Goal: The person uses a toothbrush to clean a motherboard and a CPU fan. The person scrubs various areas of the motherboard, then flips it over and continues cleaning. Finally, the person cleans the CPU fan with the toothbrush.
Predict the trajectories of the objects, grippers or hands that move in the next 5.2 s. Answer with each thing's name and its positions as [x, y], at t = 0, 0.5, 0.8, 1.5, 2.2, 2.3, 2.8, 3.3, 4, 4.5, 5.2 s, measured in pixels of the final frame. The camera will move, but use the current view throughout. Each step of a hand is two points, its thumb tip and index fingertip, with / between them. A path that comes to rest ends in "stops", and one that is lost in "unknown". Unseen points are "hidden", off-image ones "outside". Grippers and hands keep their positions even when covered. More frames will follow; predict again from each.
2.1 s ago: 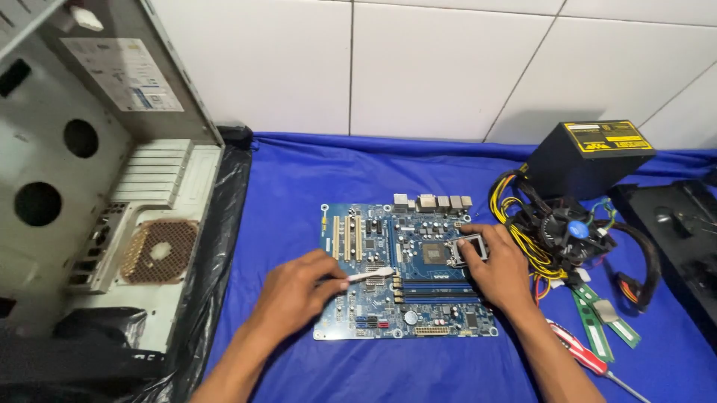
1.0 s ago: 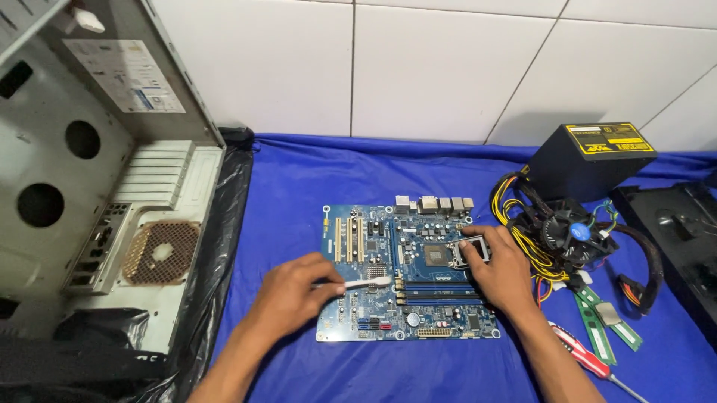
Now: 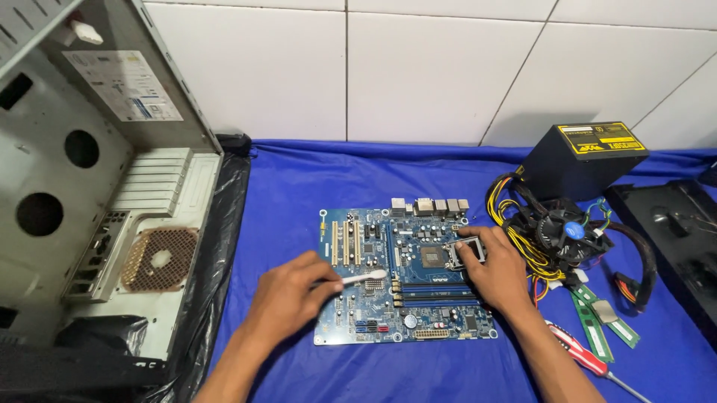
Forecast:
white and pink toothbrush: [353, 279] [340, 276] [345, 278] [354, 279] [335, 281] [346, 286] [354, 285] [358, 285] [342, 279] [343, 282] [355, 283]
left hand: [344, 287]/[339, 284] [327, 281]/[324, 280] [332, 284]/[329, 283] [341, 287]/[341, 285] [320, 285]/[318, 282] [335, 292]/[333, 287] [342, 291]/[341, 289] [344, 292]/[345, 288] [328, 285]/[328, 281] [331, 288]/[329, 285] [340, 288]/[339, 288]

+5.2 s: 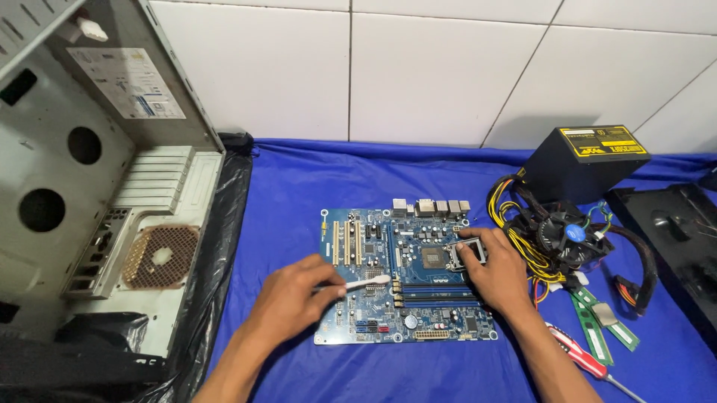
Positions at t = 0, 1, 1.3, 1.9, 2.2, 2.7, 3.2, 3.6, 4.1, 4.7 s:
white and pink toothbrush: [356, 283] [349, 283] [356, 283] [355, 277] [340, 273] [355, 289] [353, 278] [354, 283] stops
left hand: [342, 289]/[341, 289] [335, 288]/[336, 284] [342, 287]/[343, 284] [346, 285]/[344, 282] [326, 279]/[327, 276] [344, 294]/[343, 290] [341, 284]/[339, 285] [342, 287]/[341, 285] stops

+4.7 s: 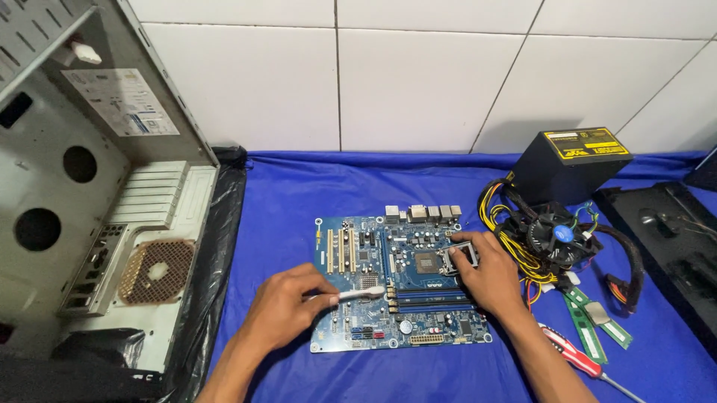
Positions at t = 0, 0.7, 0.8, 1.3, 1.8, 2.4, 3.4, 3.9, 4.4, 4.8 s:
white and pink toothbrush: [350, 294] [335, 287] [325, 278] [326, 292] [325, 288] [328, 296] [316, 280] [346, 284] [309, 249] [305, 246]
left hand: [334, 295]/[335, 292] [321, 291]/[320, 289] [312, 283]/[312, 279] [314, 296]/[312, 295] [312, 295]/[309, 295] [314, 296]/[312, 297] [303, 286]/[298, 284] [337, 293]/[332, 291] [297, 264]/[293, 262] [294, 262]/[291, 258]

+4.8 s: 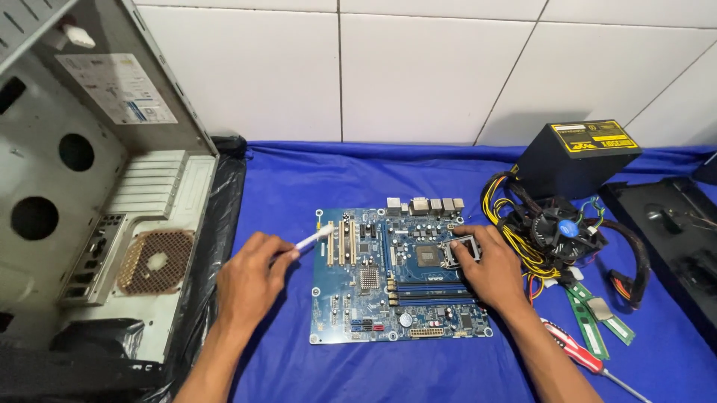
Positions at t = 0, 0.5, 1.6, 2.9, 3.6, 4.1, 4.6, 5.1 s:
white and pink toothbrush: [306, 242] [322, 267] [315, 234] [334, 257] [329, 238] [330, 240] [306, 259] [317, 252]
left hand: [295, 258]/[291, 253] [312, 276]/[309, 271] [298, 249]/[303, 241] [319, 272]/[326, 260] [315, 256]/[322, 246] [314, 257]/[322, 248] [287, 274]/[294, 263] [299, 267]/[309, 259]

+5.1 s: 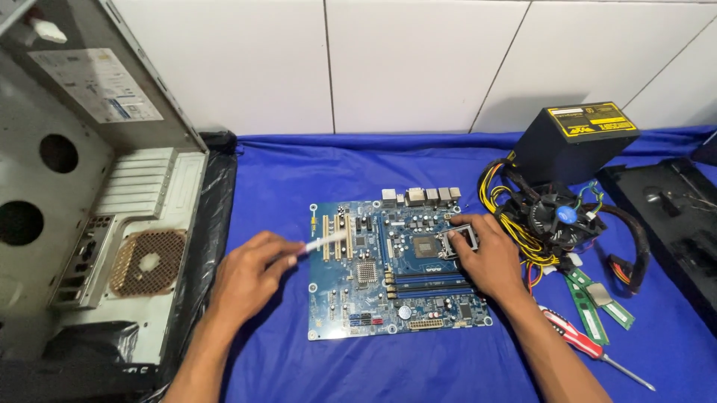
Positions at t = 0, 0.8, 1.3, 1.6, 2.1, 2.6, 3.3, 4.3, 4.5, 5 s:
white and pink toothbrush: [313, 245] [321, 251] [310, 264] [317, 275] [329, 269] [327, 266] [322, 273] [321, 283] [340, 285] [321, 284]
left hand: [294, 261]/[304, 252] [306, 261]/[314, 252] [293, 275]/[301, 264] [299, 286]/[308, 275] [312, 281]/[319, 270] [311, 278]/[317, 269] [307, 286]/[315, 275] [306, 294]/[316, 281] [325, 297]/[336, 284] [307, 297]/[320, 283]

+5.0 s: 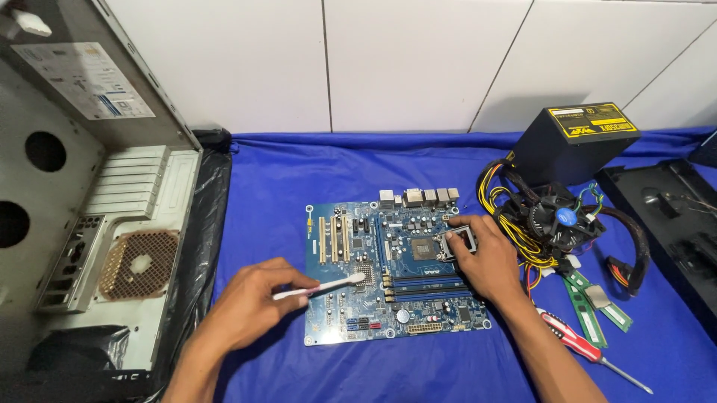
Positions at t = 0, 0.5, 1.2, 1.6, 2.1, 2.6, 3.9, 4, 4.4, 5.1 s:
white and pink toothbrush: [320, 288] [323, 285] [331, 282] [329, 289] [335, 292] [322, 282] [331, 268] [332, 263] [339, 297] [387, 273]
left hand: [306, 302]/[319, 287] [308, 295]/[319, 284] [315, 295]/[328, 282] [313, 298]/[325, 288] [317, 301]/[331, 292] [306, 296]/[318, 282] [312, 285]/[323, 272] [315, 274]/[329, 259] [359, 304]/[366, 297] [315, 267]/[319, 255]
right hand: [451, 235]/[452, 225] [450, 235]/[451, 225] [450, 236]/[450, 225] [451, 235]/[452, 225] [450, 235]/[451, 225] [449, 235]/[450, 226] [448, 236]/[449, 224] [452, 233]/[459, 218] [378, 314]/[378, 295] [408, 271]/[418, 268]

